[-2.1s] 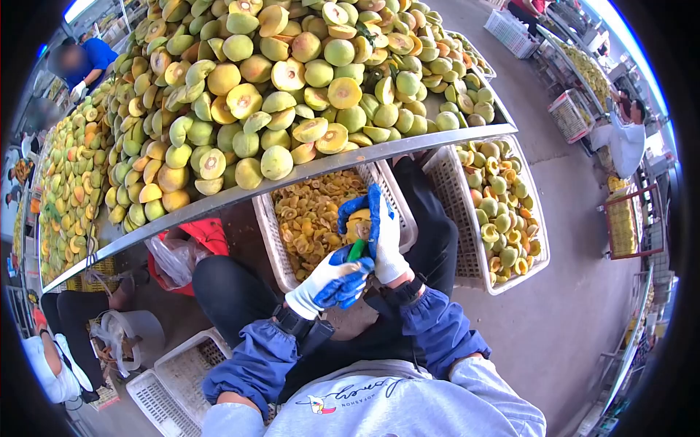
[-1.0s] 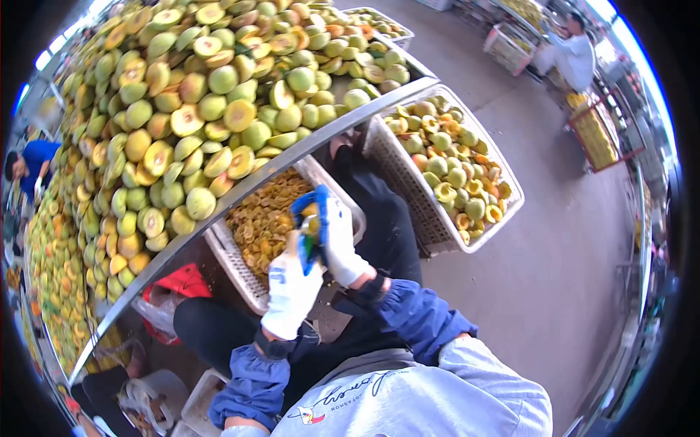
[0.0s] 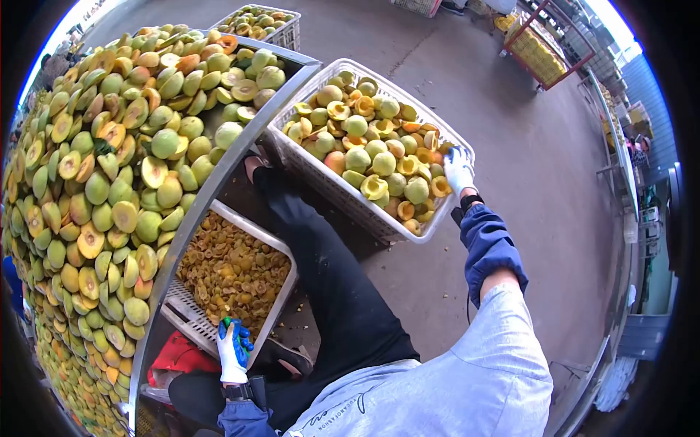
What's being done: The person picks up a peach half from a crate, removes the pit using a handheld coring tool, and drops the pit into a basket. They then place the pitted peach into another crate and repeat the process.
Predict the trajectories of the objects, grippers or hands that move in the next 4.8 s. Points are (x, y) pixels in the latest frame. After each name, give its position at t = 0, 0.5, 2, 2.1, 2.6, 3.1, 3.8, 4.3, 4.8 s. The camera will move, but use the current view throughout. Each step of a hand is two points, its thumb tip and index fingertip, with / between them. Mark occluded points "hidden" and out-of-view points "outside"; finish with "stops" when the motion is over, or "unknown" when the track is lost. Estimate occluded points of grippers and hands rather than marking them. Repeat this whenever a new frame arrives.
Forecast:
green-handled coring tool: (226, 322) (227, 314) (213, 340) (218, 341) (214, 347) (213, 338) (228, 329) (218, 346) (209, 336)
yellow-green peach half: (154, 172) (154, 172) (154, 172) (154, 172) (163, 159) (247, 263) (248, 272) (221, 294) (251, 267)
left hand: (232, 322)/(234, 322) (232, 313)/(236, 314) (220, 338)/(222, 338) (225, 340)/(226, 339) (227, 353)/(213, 345) (230, 348)/(203, 338) (239, 340)/(240, 331) (215, 342)/(228, 358) (212, 339)/(221, 346)
right hand: (442, 152)/(448, 147) (429, 147)/(436, 136) (304, 184)/(295, 167) (221, 223)/(206, 203) (115, 221)/(114, 199) (190, 308)/(178, 302) (196, 299)/(193, 317) (184, 307)/(193, 332) (208, 289)/(208, 298)

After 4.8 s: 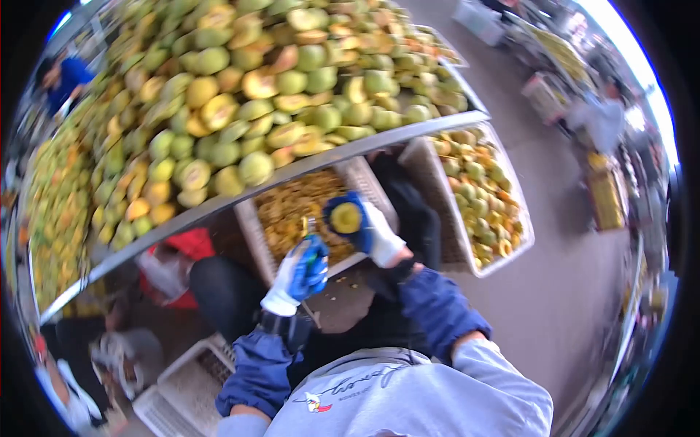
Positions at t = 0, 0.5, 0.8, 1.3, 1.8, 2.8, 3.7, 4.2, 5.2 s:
green-handled coring tool: (311, 237) (321, 238) (330, 242) (303, 247) (298, 242) (359, 244) (348, 253) (340, 255) (325, 254)
yellow-green peach half: (346, 217) (344, 234) (359, 248) hidden hidden hidden hidden hidden hidden
orange peach half: (284, 59) (284, 59) (284, 59) (284, 59) (281, 63) (370, 224) (350, 237) (346, 237) (334, 237)
left hand: (312, 241)/(316, 253) (321, 251)/(314, 232) (335, 250)/(331, 243) (310, 256)/(301, 253) (303, 250)/(291, 239) (366, 262)/(348, 238) (354, 270)/(349, 257) (350, 262)/(350, 266) (328, 261)/(328, 270)
right hand: (349, 199)/(333, 208) (340, 231)/(329, 222) (360, 224)/(344, 226) (479, 166)/(487, 159) (269, 76)/(285, 38) (391, 202)/(362, 203) (347, 207)/(334, 233) (357, 209)/(332, 223) (338, 206)/(324, 222)

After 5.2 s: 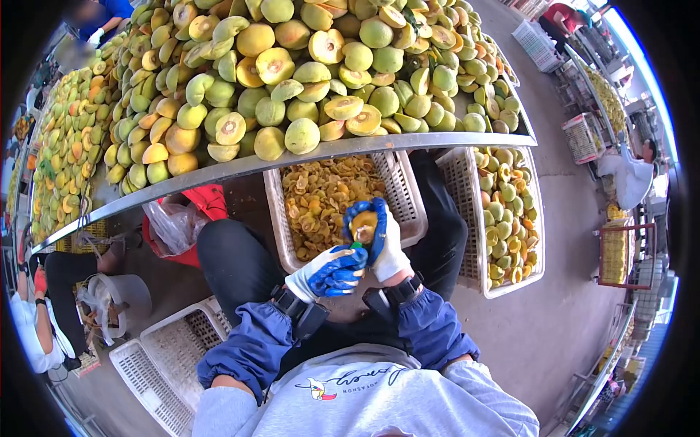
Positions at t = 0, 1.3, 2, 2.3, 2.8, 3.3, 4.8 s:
green-handled coring tool: (357, 245) (327, 229) (314, 231) (351, 232) (379, 253) (368, 251) (334, 213)
pale green peach half: (343, 107) (343, 107) (345, 112) (375, 209) (394, 238) (376, 233) (462, 226)
left hand: (359, 253)/(356, 262) (334, 238)/(320, 236) (320, 248)/(308, 227) (356, 255)/(343, 228) (383, 273)/(369, 250) (372, 267)/(370, 262) (344, 227)/(335, 231)
right hand: (379, 197)/(360, 210) (510, 225)/(520, 220) (335, 133)/(361, 93) (373, 235)/(374, 181) (422, 232)/(394, 213) (394, 209)/(367, 222) (479, 219)/(467, 213)

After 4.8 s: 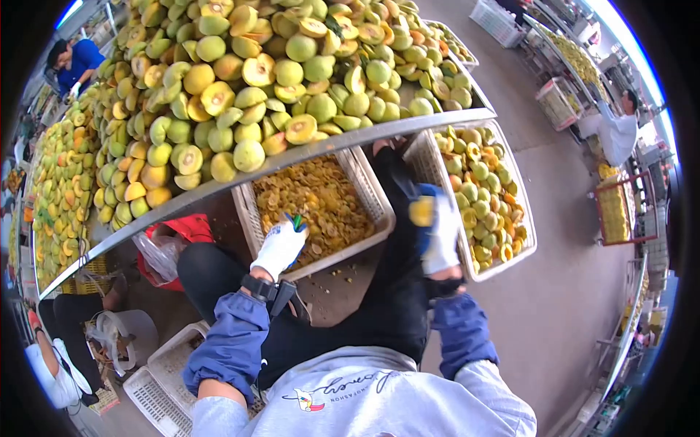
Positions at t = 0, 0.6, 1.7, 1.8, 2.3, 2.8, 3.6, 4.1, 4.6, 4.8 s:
green-handled coring tool: (296, 221) (290, 235) (332, 253) (333, 252) (333, 254) (323, 236) (322, 243) (329, 256) (312, 254) (304, 243)
yellow-fleshed peach half: (301, 128) (301, 129) (348, 234) (347, 235) (341, 238) (329, 225) (328, 231) (337, 243) (327, 238) (320, 233)
left hand: (307, 232)/(301, 237) (295, 247)/(284, 230) (334, 271)/(319, 250) (335, 271)/(320, 249) (337, 276)/(323, 243) (327, 256)/(315, 231) (325, 261)/(318, 240) (333, 278)/(324, 252) (321, 267)/(324, 264) (307, 249)/(312, 260)
right hand: (434, 200)/(423, 197) (292, 143)/(317, 106) (364, 225)/(339, 206) (362, 225)/(337, 209) (347, 216)/(325, 223) (330, 203)/(316, 206) (330, 207)/(312, 218) (338, 219)/(317, 227) (316, 218)/(303, 232) (310, 212)/(300, 222)

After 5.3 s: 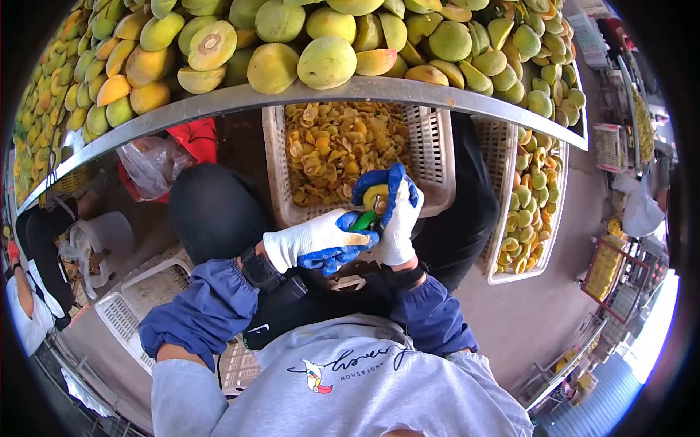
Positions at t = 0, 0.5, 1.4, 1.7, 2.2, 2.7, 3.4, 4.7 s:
green-handled coring tool: (365, 220) (365, 211) (369, 204) (373, 193) (350, 171) (340, 195) (396, 234) (405, 262)
yellow-fleshed peach half: (377, 200) (376, 190) (403, 216) (412, 214) hidden hidden hidden hidden
light green peach half: (326, 62) (326, 62) (326, 62) (326, 62) (326, 62) (326, 62) (415, 202) (415, 229)
left hand: (373, 240)/(373, 243) (375, 231)/(374, 234) (360, 216)/(361, 196) (371, 206)/(365, 185) (370, 178)/(339, 174) (349, 210)/(333, 194) (395, 261)/(379, 224) (409, 287)/(405, 285)
right hand: (393, 168)/(366, 185) (393, 153)/(368, 168) (429, 194)/(406, 185) (437, 199)/(419, 187) (528, 229)/(541, 228) (323, 98)/(368, 26) (451, 250)/(434, 183) (465, 222)/(425, 230)

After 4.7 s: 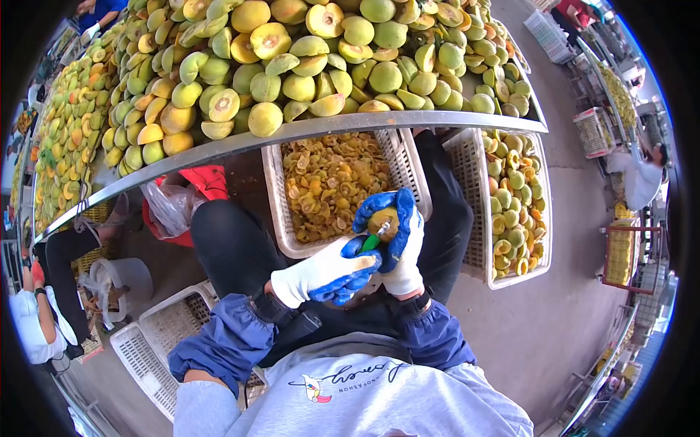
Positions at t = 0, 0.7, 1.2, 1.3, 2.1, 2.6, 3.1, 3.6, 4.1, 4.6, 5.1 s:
green-handled coring tool: (372, 241) (347, 227) (343, 210) (329, 193) (362, 208) (341, 191) (357, 217) (373, 209) (334, 217) (320, 208) (308, 192)
light green peach half: (383, 223) (358, 211) (376, 186) (382, 185) (374, 209) (384, 205) (378, 216) (385, 221) hidden hidden hidden
left hand: (378, 260)/(378, 264) (352, 237)/(346, 246) (348, 218)/(345, 223) (341, 206)/(335, 204) (373, 230)/(368, 191) (351, 208)/(338, 184) (348, 231)/(346, 208) (367, 221)/(360, 199) (341, 228)/(329, 225) (325, 221)/(311, 215) (315, 209)/(305, 194)
right hand: (408, 196)/(379, 210) (367, 176)/(347, 196) (392, 166)/(373, 165) (396, 165)/(378, 163) (390, 192)/(372, 187) (411, 186)/(386, 183) (400, 195)/(380, 199) (416, 206)/(402, 198) (499, 250)/(519, 252) (350, 127)/(382, 94) (351, 140)/(376, 98)

